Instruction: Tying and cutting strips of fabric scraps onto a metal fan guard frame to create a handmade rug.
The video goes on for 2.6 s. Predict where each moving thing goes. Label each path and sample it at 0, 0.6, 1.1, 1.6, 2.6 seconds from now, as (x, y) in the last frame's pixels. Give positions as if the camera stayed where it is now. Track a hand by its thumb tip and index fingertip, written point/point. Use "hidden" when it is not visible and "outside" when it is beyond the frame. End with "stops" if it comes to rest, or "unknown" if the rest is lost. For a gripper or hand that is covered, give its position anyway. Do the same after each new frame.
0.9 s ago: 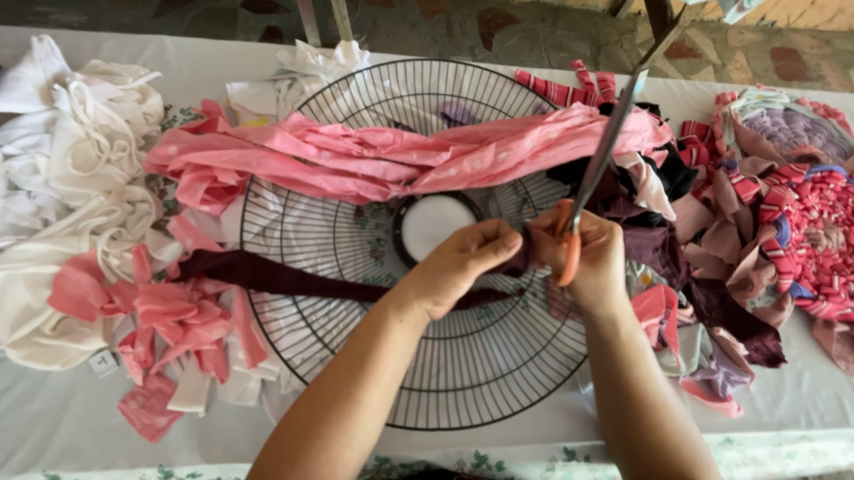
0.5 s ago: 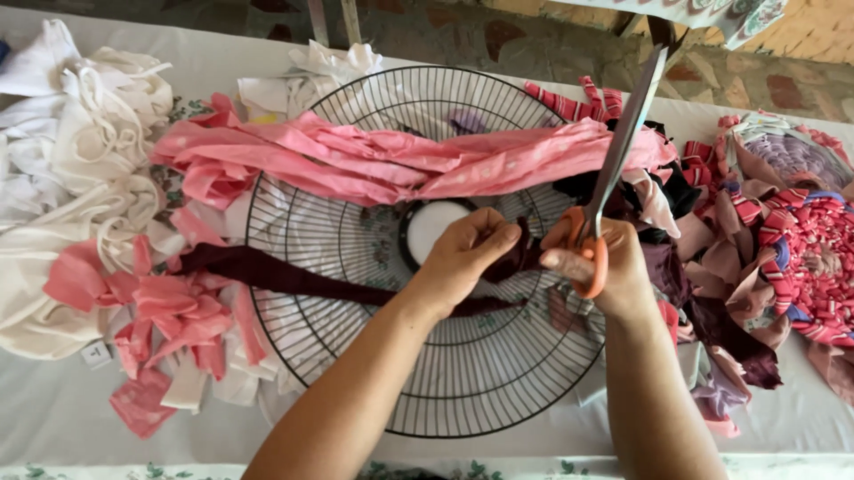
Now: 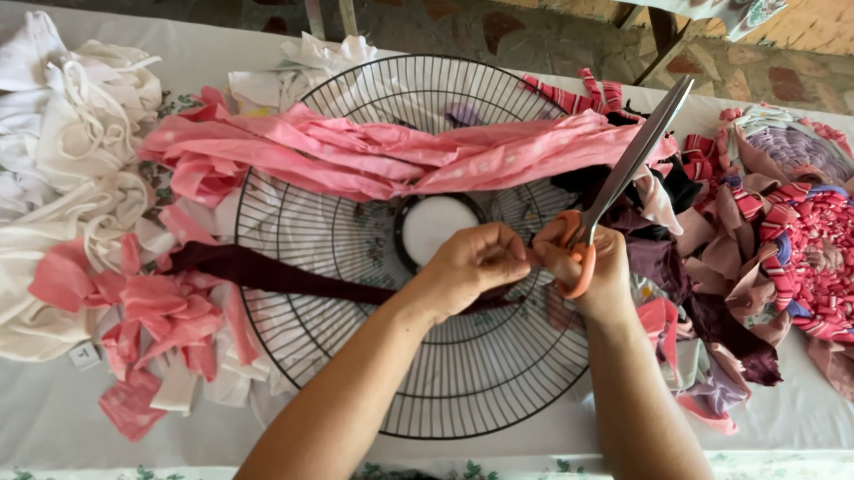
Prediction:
orange-handled scissors: (612, 191) (605, 179) (635, 177) (613, 193) (646, 201)
dark maroon fabric strip: (530, 255) (488, 275) (526, 253) (518, 249) (519, 270)
left hand: (531, 273)/(523, 258) (487, 350)/(500, 342) (512, 251)/(516, 233) (520, 267)/(521, 245) (520, 299)/(515, 290)
right hand: (531, 253)/(539, 244) (530, 239)/(535, 236) (558, 231)/(554, 232) (533, 262)/(544, 241) (557, 267)/(549, 250)

